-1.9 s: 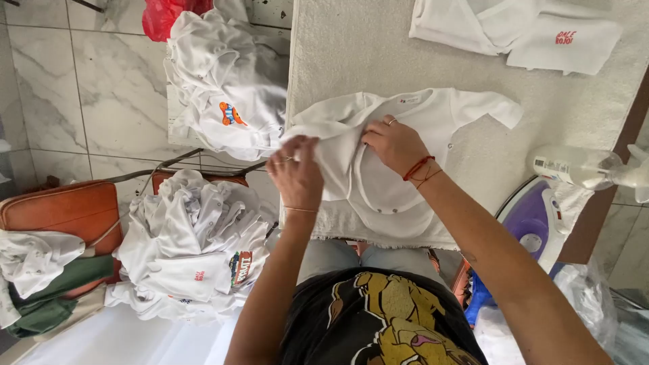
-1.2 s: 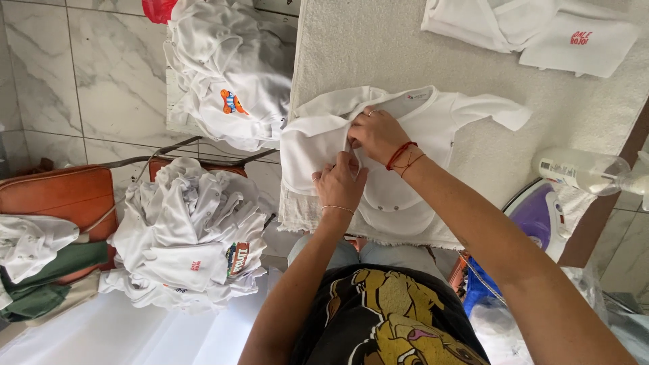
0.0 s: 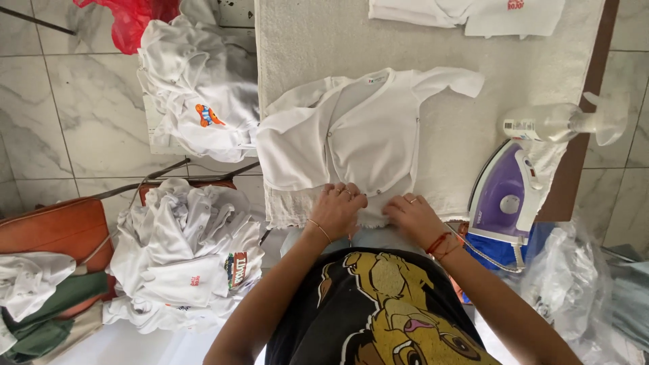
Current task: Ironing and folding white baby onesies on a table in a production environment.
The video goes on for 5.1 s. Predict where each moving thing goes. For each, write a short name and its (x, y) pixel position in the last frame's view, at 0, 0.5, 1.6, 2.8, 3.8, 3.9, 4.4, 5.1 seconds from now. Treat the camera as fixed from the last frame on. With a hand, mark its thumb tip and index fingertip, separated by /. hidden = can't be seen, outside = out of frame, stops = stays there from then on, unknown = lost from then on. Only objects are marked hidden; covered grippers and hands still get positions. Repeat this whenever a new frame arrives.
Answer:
left hand: (358, 214)/(363, 201) (365, 201)/(364, 194) (359, 192)/(352, 194) (354, 189)/(353, 184) (375, 180)/(366, 179) (353, 158)/(351, 154) (267, 146)/(258, 150) (403, 184)/(411, 177)
right hand: (388, 216)/(387, 212) (392, 198)/(387, 196) (378, 184)/(384, 185) (396, 183)/(391, 176) (402, 181)/(409, 175) (404, 180)/(417, 176) (347, 190)/(357, 187) (412, 138)/(418, 135)

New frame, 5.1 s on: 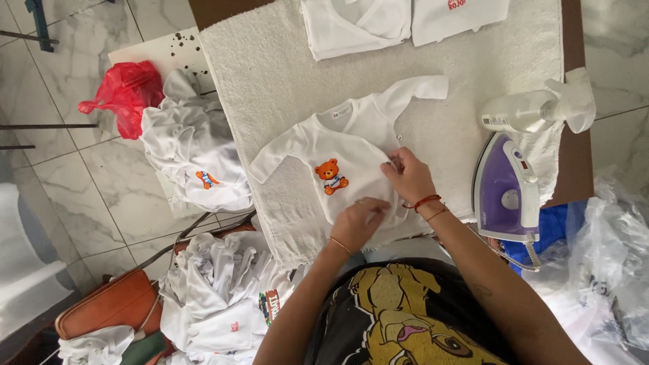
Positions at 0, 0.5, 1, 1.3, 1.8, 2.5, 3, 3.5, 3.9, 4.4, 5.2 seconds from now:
purple and white iron: (506, 188) (506, 188) (506, 188) (506, 188) (490, 200) (353, 155) (454, 182) (485, 173) stops
left hand: (382, 215)/(388, 207) (300, 150)/(297, 145) (294, 133)/(274, 108) (296, 128)/(287, 125) (291, 134)/(283, 139) (287, 128)/(281, 132) (294, 135)/(295, 129) (374, 155)/(382, 145) (380, 157)/(383, 147) (378, 141)/(373, 136) (376, 137)/(371, 133)
right hand: (382, 166)/(389, 159) (396, 164)/(394, 157) (353, 175)/(369, 139) (486, 183)/(501, 174) (470, 206)/(492, 182) (323, 167)/(324, 138) (432, 182)/(446, 153) (453, 148)/(443, 134) (392, 136)/(392, 132) (380, 163)/(388, 146) (389, 137)/(393, 134)

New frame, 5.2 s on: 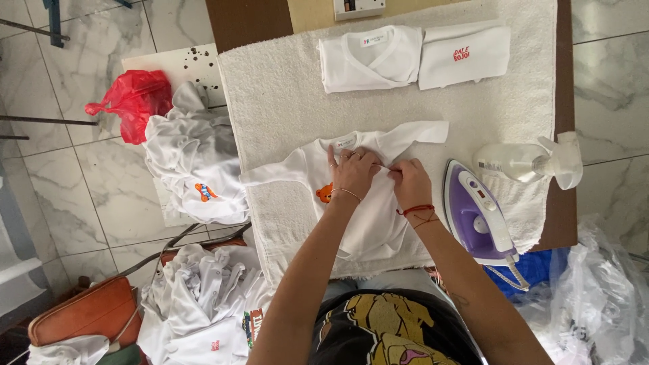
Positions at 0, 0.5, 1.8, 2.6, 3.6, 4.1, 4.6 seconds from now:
white baby onesie with teddy bear print: (365, 193) (360, 190) (357, 195) (351, 190) (355, 195) stops
purple and white iron: (479, 213) (479, 213) (479, 213) (479, 213) (445, 223) (264, 181) (257, 173)
left hand: (377, 170)/(373, 166) (355, 170)/(350, 159) (258, 187)/(249, 176) (250, 188)/(250, 205) (259, 215)/(220, 202) (261, 250)/(251, 239) (252, 251)/(247, 243)
right hand: (390, 171)/(394, 169) (386, 169)/(391, 170) (417, 136)/(420, 125) (280, 180)/(278, 168) (418, 237)/(440, 216) (237, 206)/(222, 185) (233, 195)/(216, 175)

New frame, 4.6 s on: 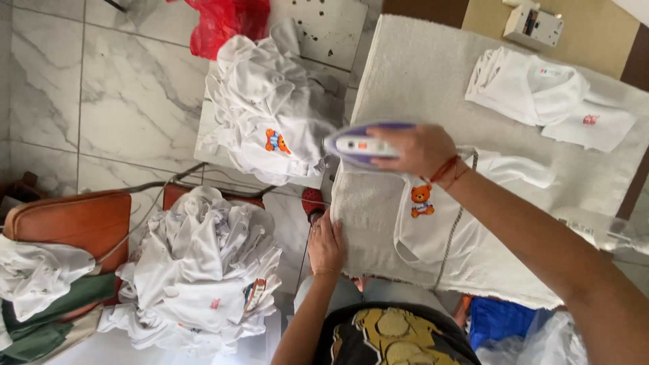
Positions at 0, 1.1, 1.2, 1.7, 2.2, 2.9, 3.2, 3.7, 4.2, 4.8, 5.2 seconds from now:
white baby onesie with teddy bear print: (444, 206) (444, 206) (444, 206) (463, 207) (473, 202) stops
purple and white iron: (377, 147) (544, 267) (544, 267) (544, 267) (544, 267) (501, 216) (496, 215) (492, 213) (490, 209) (492, 209) (540, 260)
left hand: (339, 222)/(330, 212) (370, 164)/(361, 147) (370, 164)/(359, 147) (442, 210)/(463, 186) (477, 216)/(488, 183) (456, 166)/(449, 163) (453, 163)/(449, 162) (453, 163)/(449, 163) (453, 162)/(449, 163) (454, 163)/(449, 163) (432, 150)/(431, 143)
right hand: (372, 161)/(368, 134) (562, 266)/(592, 258) (577, 228)/(585, 218) (495, 195)/(487, 182) (560, 267)/(596, 267) (511, 211)/(521, 194) (502, 209)/(514, 193) (500, 209)/(514, 193) (498, 206)/(512, 191) (501, 208)/(514, 191) (561, 251)/(572, 238)

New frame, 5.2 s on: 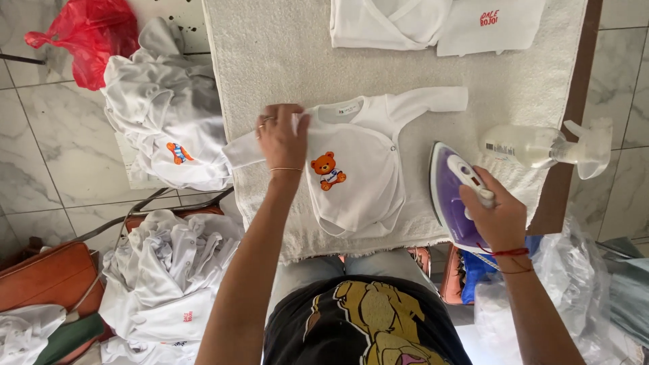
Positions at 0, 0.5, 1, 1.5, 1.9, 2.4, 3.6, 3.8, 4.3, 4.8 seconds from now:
white baby onesie with teddy bear print: (355, 162) (357, 164) (335, 186) (329, 205) (331, 197) (330, 186) stops
left hand: (306, 116)/(299, 111) (262, 151)/(245, 141) (168, 208)/(155, 215) (229, 263)/(240, 278) (360, 256)/(361, 261) (319, 235)/(319, 232) (345, 243)/(339, 233) (355, 253)/(352, 241) (329, 240)/(320, 237) (306, 162)/(292, 149)
right hand: (461, 189)/(474, 170) (447, 107)/(442, 85) (534, 132)/(538, 137) (451, 247)/(436, 251) (374, 264)/(361, 268) (350, 267)/(346, 270) (367, 246)/(355, 236) (358, 251)/(350, 232) (346, 250)/(342, 234) (356, 153)/(364, 149)

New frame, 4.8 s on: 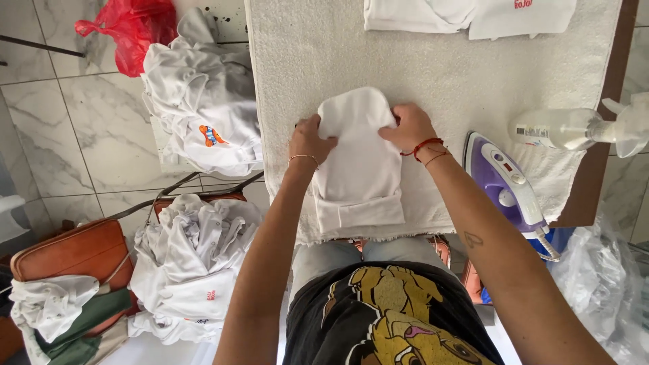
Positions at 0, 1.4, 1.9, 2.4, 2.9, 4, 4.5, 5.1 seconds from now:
white baby onesie with teddy bear print: (358, 162) (360, 205) (362, 213) (360, 190) (356, 200) (353, 207) stops
purple and white iron: (502, 186) (502, 186) (502, 186) (502, 186) (502, 186) (497, 189) (434, 208) (376, 202)
left hand: (334, 142)/(321, 129) (320, 233)/(332, 228) (341, 219)/(334, 208) (319, 207)/(311, 200) (316, 205)/(312, 207) (330, 208)/(313, 184) (325, 209)/(306, 185) (268, 211)/(264, 197)
right hand: (384, 133)/(392, 129) (390, 230)/(397, 220) (387, 216)/(395, 208) (396, 202)/(409, 194) (392, 198)/(407, 194) (500, 204)/(534, 195) (412, 233)/(409, 213) (346, 233)/(343, 209)

